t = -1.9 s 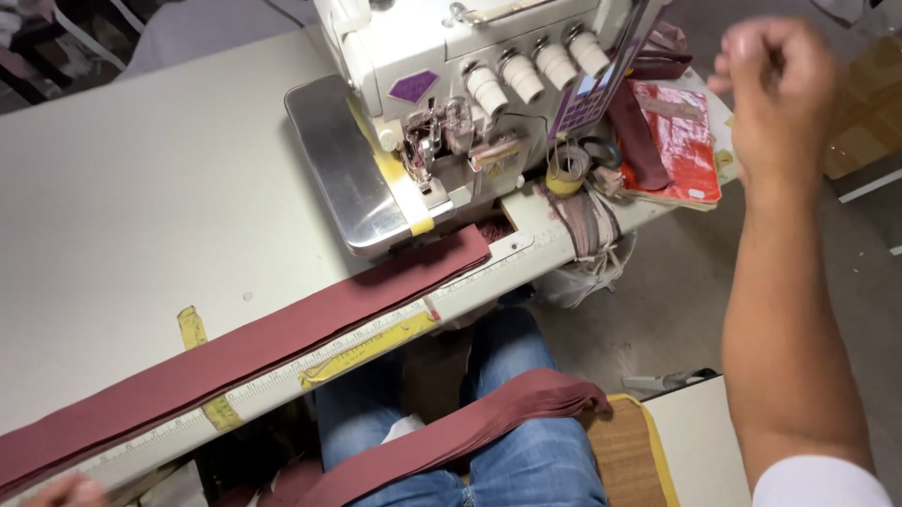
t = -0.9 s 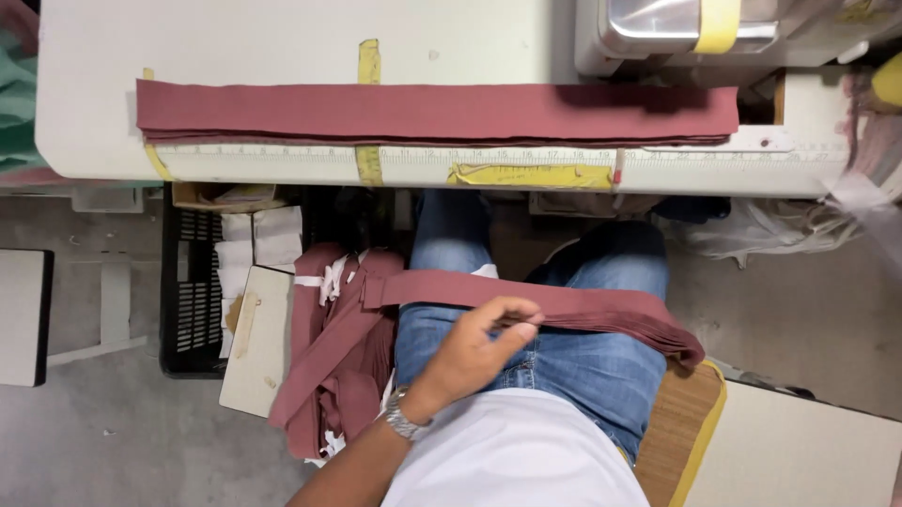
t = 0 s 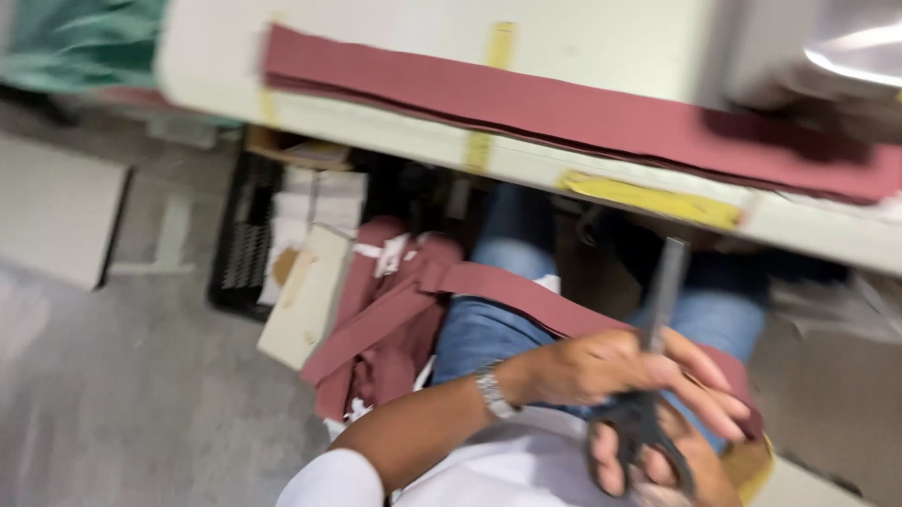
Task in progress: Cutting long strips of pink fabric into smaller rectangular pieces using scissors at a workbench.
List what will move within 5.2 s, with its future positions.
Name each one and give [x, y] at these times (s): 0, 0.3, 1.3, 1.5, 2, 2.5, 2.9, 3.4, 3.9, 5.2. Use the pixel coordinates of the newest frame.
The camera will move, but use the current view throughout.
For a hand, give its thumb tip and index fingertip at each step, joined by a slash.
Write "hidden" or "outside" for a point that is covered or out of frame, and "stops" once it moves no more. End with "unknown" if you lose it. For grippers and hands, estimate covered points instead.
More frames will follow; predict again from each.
black-handled scissors: [645, 380] [665, 355] [722, 284] [723, 288] [723, 320] [696, 312] [705, 268] [716, 232] [719, 225] [670, 229]
flat stack of pink fabric strips: [578, 115] [578, 115] [578, 115] [570, 111] [580, 113] [580, 113] [575, 110] [571, 103] [578, 103] [546, 99]
left hand: [671, 369]/[710, 383] [671, 338]/[694, 304] [701, 188]/[719, 160] [706, 158]/[720, 155] [705, 154]/[716, 159] [703, 153]/[716, 159] [715, 144]/[715, 160] [709, 148]/[719, 166] [720, 166]/[723, 176] [704, 155]/[698, 164]

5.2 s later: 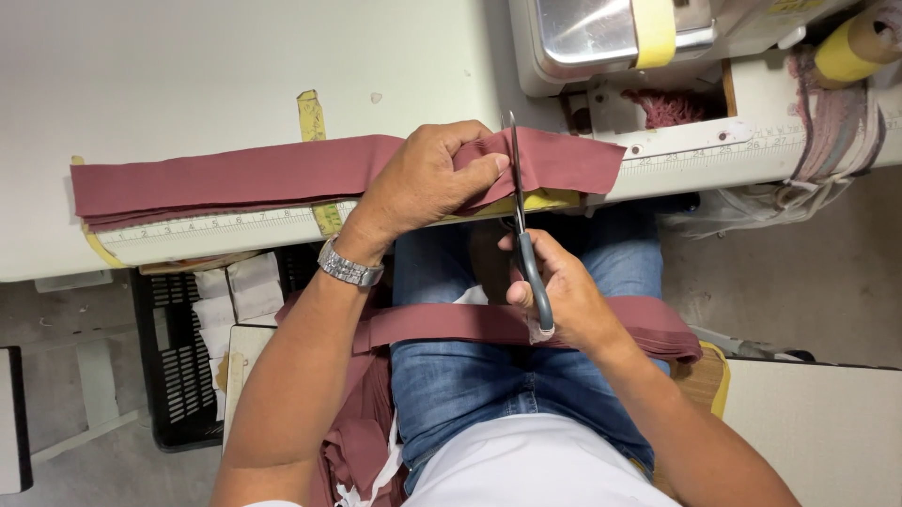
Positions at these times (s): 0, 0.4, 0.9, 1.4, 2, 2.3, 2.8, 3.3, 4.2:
black-handled scissors: [521, 225] [519, 215] [517, 218] [514, 208] [515, 200] [507, 200] [489, 194] [493, 185] [737, 194]
flat stack of pink fabric strips: [331, 169] [323, 171] [320, 175] [315, 177] [307, 174] [302, 173] [287, 178] [286, 180] [243, 123]
short pink fabric offcuts: hidden hidden hidden hidden hidden hidden hidden [551, 160] [702, 102]
left hand: [501, 162]/[502, 170] [493, 158]/[497, 165] [489, 165]/[488, 170] [498, 179]/[488, 182] [486, 165]/[486, 173] [496, 169]/[478, 181] [494, 157]/[450, 173] [500, 168]/[469, 187] [369, 84]/[363, 77]
right hand: [505, 290]/[504, 246] [501, 279]/[499, 237] [506, 278]/[500, 239] [494, 273]/[492, 236] [504, 258]/[501, 230] [515, 249]/[505, 231] [513, 245]/[508, 226] [508, 231]/[502, 223] [740, 236]/[750, 200]

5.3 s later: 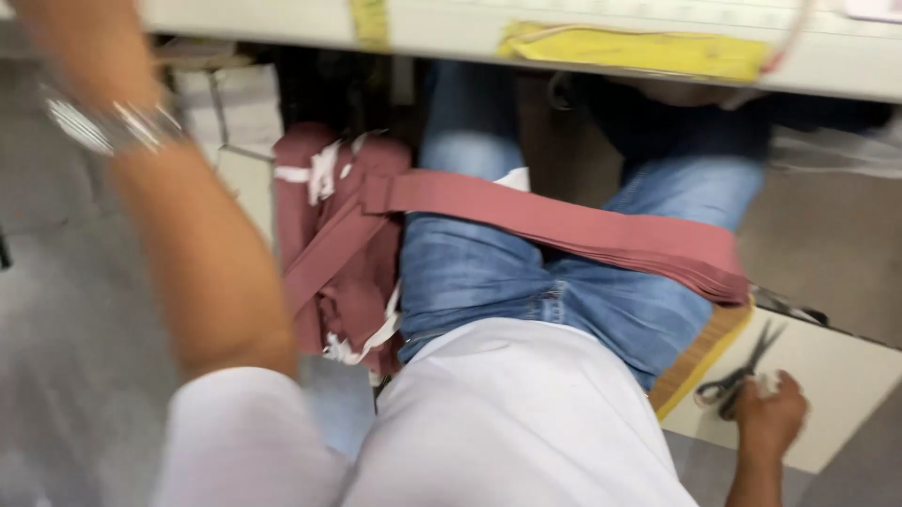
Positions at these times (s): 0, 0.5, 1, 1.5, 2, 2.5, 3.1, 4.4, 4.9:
black-handled scissors: [738, 376] [701, 367] stops
thick bundle of pink fabric strips: [564, 225] [564, 225] [572, 226] [589, 240] [601, 241] [597, 240] [595, 240] [606, 235] [604, 239]
right hand: [748, 381]/[779, 373] [555, 198]/[552, 175] [422, 218]/[419, 193] [454, 244]/[457, 190] [473, 254]/[480, 195] [457, 238]/[454, 171] [502, 226]/[528, 198] [561, 226]/[568, 207] [562, 224]/[593, 190]

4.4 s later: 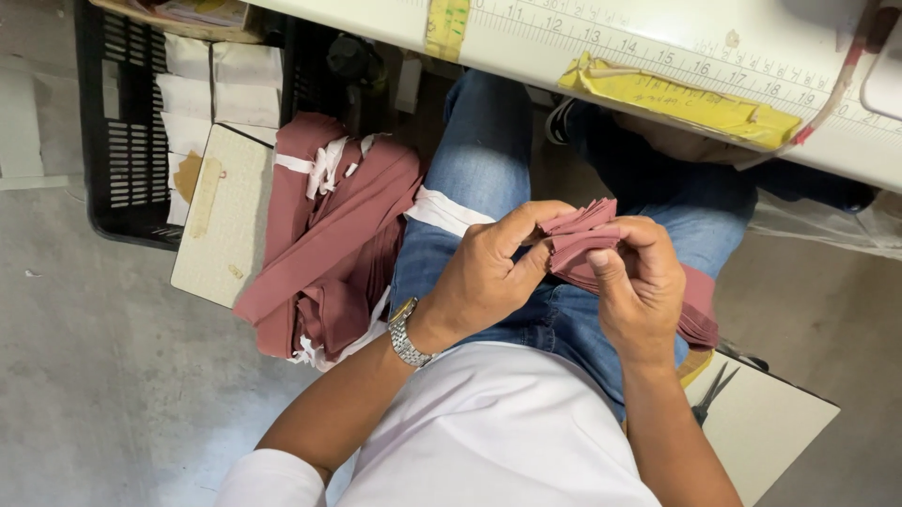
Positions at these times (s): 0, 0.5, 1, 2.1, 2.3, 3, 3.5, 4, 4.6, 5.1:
thick bundle of pink fabric strips: [609, 261] [608, 264] [605, 260] [606, 257] [601, 254] [594, 251] [590, 248] [589, 248] [594, 248] [586, 247]
left hand: [554, 238]/[570, 209] [574, 267]/[578, 216] [567, 253]/[570, 209] [560, 243]/[573, 195] [563, 238]/[561, 191] [560, 223]/[555, 185] [561, 220]/[562, 182] [561, 223]/[566, 185] [581, 269]/[578, 197] [557, 248]/[564, 189]
right hand: [594, 244]/[602, 226] [600, 241]/[633, 212] [587, 241]/[599, 224] [611, 247]/[637, 240] [596, 241]/[611, 229] [586, 239]/[587, 225] [592, 248]/[603, 255] [591, 255]/[595, 261] [592, 260]/[620, 265] [596, 251]/[605, 249]

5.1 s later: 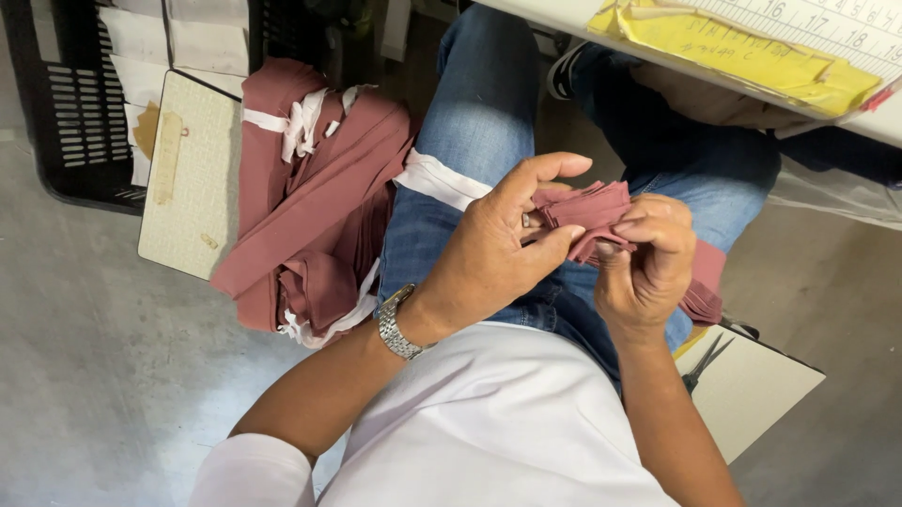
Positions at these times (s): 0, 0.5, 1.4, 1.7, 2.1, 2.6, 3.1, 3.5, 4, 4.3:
left hand: [572, 234]/[584, 165] [567, 216]/[575, 147] [566, 210]/[567, 140] [563, 215]/[567, 146] [564, 214]/[566, 150] [566, 197]/[564, 142] [569, 213]/[575, 157] [567, 203]/[575, 153] [569, 215]/[585, 164] [589, 242]/[587, 152]
right hand: [616, 238]/[625, 234] [600, 224]/[622, 212] [597, 221]/[618, 219] [589, 218]/[622, 198] [587, 218]/[613, 205] [603, 230]/[615, 231] [600, 215]/[621, 193] [619, 236]/[632, 224] [606, 210]/[628, 205] [628, 227]/[667, 210]

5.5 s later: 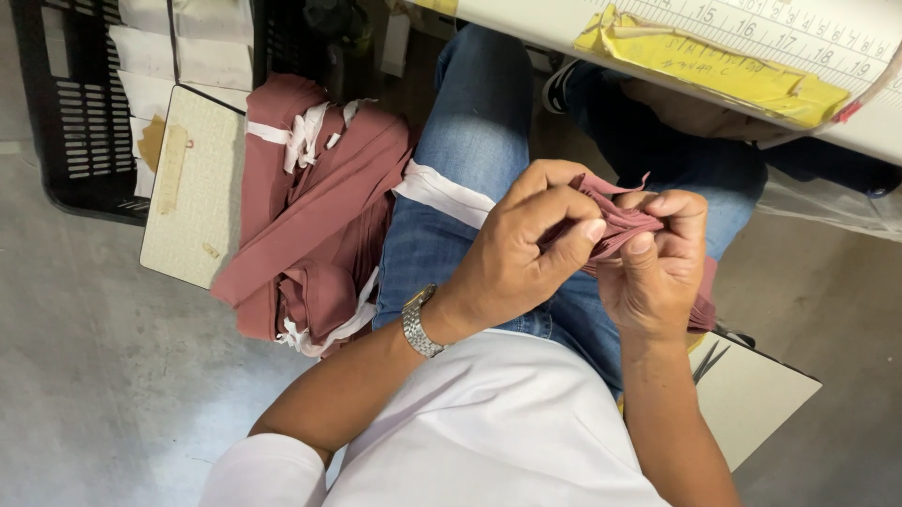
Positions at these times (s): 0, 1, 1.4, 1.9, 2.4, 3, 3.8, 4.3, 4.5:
thick bundle of pink fabric strips: [617, 228] [611, 222] [626, 232] [622, 230] [621, 230] [623, 235] [623, 234] [627, 243] [659, 255]
left hand: [595, 224]/[599, 223] [605, 241]/[583, 219] [609, 235]/[608, 213] [607, 228]/[602, 210] [603, 229]/[589, 218] [598, 234]/[607, 215] [612, 229]/[624, 193] [612, 233]/[624, 209] [590, 222]/[610, 205]
right hand: [640, 238]/[656, 210] [655, 219]/[681, 205] [642, 226]/[664, 198] [624, 229]/[650, 204] [621, 235]/[634, 222] [650, 219]/[662, 227] [627, 240]/[618, 202] [681, 247]/[683, 215] [800, 301]/[803, 289]

